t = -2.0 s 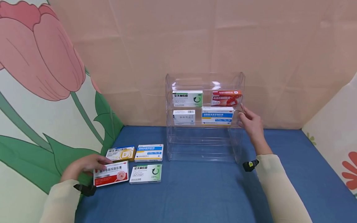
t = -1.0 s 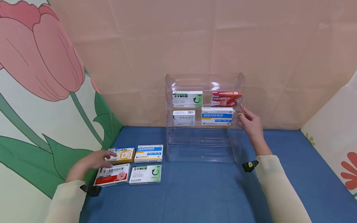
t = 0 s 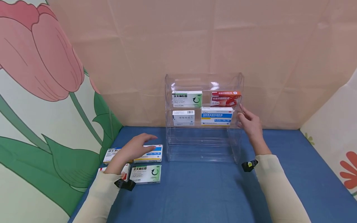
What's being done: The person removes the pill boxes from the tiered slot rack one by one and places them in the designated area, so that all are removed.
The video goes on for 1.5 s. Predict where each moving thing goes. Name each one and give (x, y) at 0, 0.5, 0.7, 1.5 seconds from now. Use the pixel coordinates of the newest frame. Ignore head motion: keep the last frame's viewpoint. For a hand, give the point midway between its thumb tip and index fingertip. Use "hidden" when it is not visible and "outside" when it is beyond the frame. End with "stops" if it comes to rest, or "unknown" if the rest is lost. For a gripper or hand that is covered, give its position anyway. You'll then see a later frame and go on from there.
left hand: (154, 144) (173, 136) (179, 133) (201, 117)

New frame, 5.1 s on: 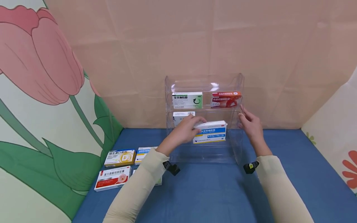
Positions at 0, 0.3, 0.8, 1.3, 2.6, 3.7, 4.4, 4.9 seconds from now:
blue, white and yellow pill box: (210, 133) (204, 140) (198, 151) (193, 163) (185, 175) stops
left hand: (201, 127) (196, 133) (190, 145) (185, 155) (178, 167) (181, 165) (180, 134) (180, 120)

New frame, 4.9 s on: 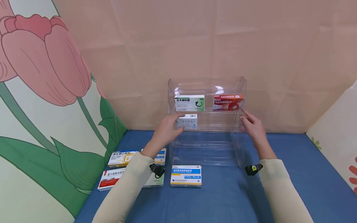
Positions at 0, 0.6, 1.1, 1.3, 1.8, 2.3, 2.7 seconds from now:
small white pill box: (187, 121) (187, 121) (187, 121) (187, 121) (187, 121) (189, 114) (193, 115)
left hand: (182, 121) (182, 115) (183, 117) (183, 118) (180, 117) (182, 112) (186, 112)

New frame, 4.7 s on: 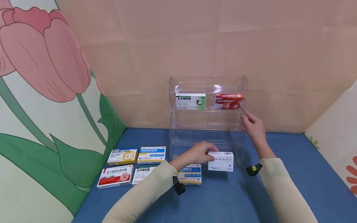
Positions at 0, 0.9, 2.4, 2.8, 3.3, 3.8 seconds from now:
small white pill box: (221, 162) (225, 176) stops
left hand: (214, 157) (219, 170) (204, 149) (192, 129) (182, 109) (183, 98)

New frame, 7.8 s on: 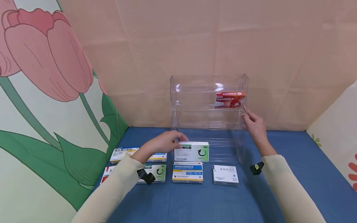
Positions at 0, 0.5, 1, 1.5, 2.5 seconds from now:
white and green pill box: (191, 152) (192, 173) (189, 193) (187, 199) (187, 199)
left hand: (182, 145) (184, 165) (181, 184) (179, 191) (187, 157)

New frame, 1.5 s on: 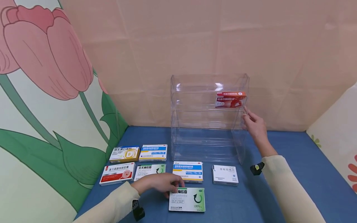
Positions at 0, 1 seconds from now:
left hand: (179, 191) (187, 157)

